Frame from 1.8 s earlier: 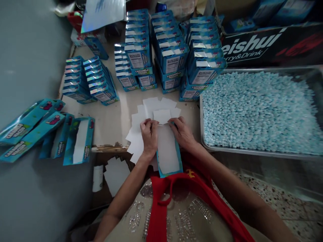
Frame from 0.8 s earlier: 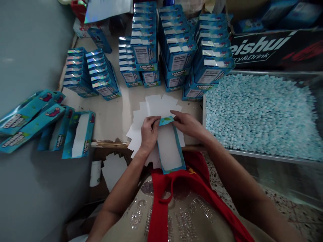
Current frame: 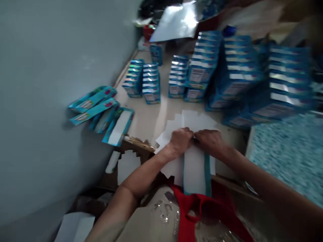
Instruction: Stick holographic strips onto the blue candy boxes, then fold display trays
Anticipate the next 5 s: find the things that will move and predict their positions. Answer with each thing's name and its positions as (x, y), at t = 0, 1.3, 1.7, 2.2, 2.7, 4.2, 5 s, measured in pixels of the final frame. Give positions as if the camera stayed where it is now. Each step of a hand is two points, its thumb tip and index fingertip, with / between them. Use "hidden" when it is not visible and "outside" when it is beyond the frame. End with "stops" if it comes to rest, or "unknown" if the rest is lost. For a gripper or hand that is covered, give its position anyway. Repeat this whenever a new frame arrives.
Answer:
blue cardboard display tray: (196, 168) (111, 118) stops
blue cardboard display tray: (179, 126) (179, 126) (179, 126) (187, 146) (183, 146) (192, 159) (197, 163)
left hand: (191, 138)/(190, 137) (173, 139)/(166, 132) (185, 150)/(170, 134) (173, 140)/(166, 124) (163, 136)/(158, 133) (181, 123)/(175, 118) (181, 135)/(183, 131)
right hand: (193, 138)/(196, 139) (191, 178)/(196, 155) (192, 176)/(196, 155) (194, 171)/(196, 151) (206, 147)/(223, 127) (199, 130)/(195, 121) (188, 131)/(186, 123)

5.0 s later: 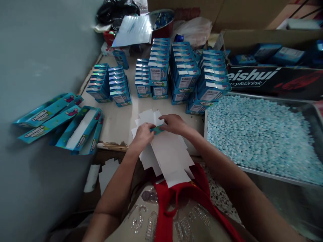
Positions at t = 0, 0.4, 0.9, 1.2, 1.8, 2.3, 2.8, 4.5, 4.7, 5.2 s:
blue cardboard display tray: (171, 153) (170, 152) (168, 145) (160, 132) (166, 137) (160, 136) (164, 138) (162, 130) (164, 125) (163, 126)
left hand: (156, 132)/(156, 128) (155, 129)/(152, 127) (168, 114)/(165, 113) (183, 144)/(177, 138) (167, 134)/(159, 142) (160, 148)/(159, 142) (159, 147)/(157, 147) (162, 114)/(161, 109) (156, 128)/(156, 126) (156, 128)/(152, 129)
right hand: (161, 127)/(159, 120) (159, 128)/(158, 128) unknown

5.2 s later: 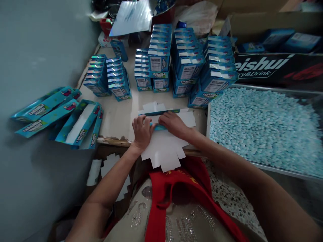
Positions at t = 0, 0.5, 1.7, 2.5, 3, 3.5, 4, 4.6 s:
blue cardboard display tray: (163, 119) (162, 121) (166, 148) (169, 149) (169, 149) (169, 150) (171, 149) (170, 152)
left hand: (155, 122)/(152, 124) (159, 132)/(155, 129) (154, 130)/(155, 123) (159, 128)/(161, 125) (159, 132)/(164, 126) (161, 130)/(164, 126) (162, 126)/(157, 120) (162, 129)/(162, 125)
right hand: (161, 122)/(161, 123) (162, 129)/(164, 126) (163, 126)/(165, 119) (168, 125)/(167, 114) (177, 127)/(174, 120) (176, 129)/(170, 123) (173, 129)/(172, 121) (169, 127)/(168, 124)

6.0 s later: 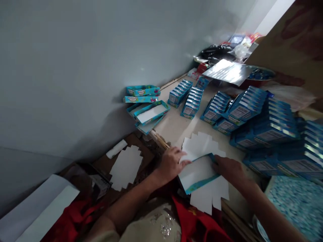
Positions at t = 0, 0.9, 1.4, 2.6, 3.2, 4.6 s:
blue cardboard display tray: (152, 113) (159, 114) (170, 113) stops
blue cardboard display tray: (199, 173) (198, 174) (157, 110) (154, 104) stops
blue cardboard display tray: (204, 188) (204, 188) (204, 188) (204, 188) (200, 170) (205, 174)
left hand: (184, 157)/(183, 153) (154, 129)/(151, 119) unknown
right hand: (217, 164)/(217, 163) (217, 164)/(216, 164) (176, 103)/(179, 107) (231, 161)/(232, 150) (221, 148)/(223, 141) (229, 151)/(223, 149)

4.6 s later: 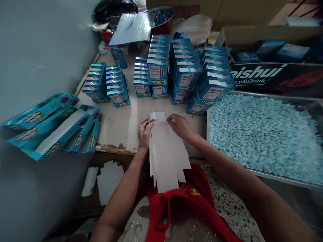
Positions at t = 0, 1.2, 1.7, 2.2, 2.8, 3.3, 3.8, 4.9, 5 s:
blue cardboard display tray: (167, 151) (168, 153) (167, 150) (156, 132) (159, 137) (160, 139) (159, 138) (157, 140) (158, 141)
left hand: (152, 122)/(154, 120) (156, 125)/(157, 122) (155, 123)/(154, 120) (157, 127)/(156, 117) (163, 151)/(155, 152) (162, 135)/(154, 142) (162, 143)/(156, 138) (148, 154)/(148, 155) (145, 152)/(147, 154)
right hand: (170, 121)/(167, 121) (162, 122)/(163, 120) unknown

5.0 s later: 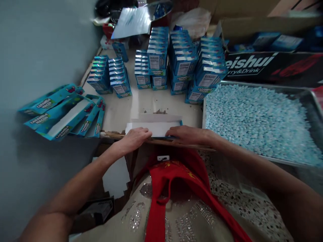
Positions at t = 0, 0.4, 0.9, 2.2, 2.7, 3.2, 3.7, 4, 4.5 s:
blue cardboard display tray: (157, 128) (156, 123) (158, 132) (156, 130) (159, 132) (165, 133) (165, 133) (164, 132) (169, 134)
left hand: (145, 136)/(147, 138) (147, 107)/(147, 110) (148, 136)/(146, 139) (154, 143)/(149, 145) (160, 115)/(160, 110) (159, 114)/(161, 111) (160, 112)/(160, 110) (160, 109)/(162, 108) (159, 119)/(164, 115)
right hand: (174, 138)/(168, 137) (172, 117)/(169, 121) (159, 136)/(154, 136) (164, 137)/(165, 137) (174, 129)/(172, 131) (180, 126)/(174, 127) (176, 122)/(169, 118) (173, 120)/(170, 121) (184, 117)/(176, 110)

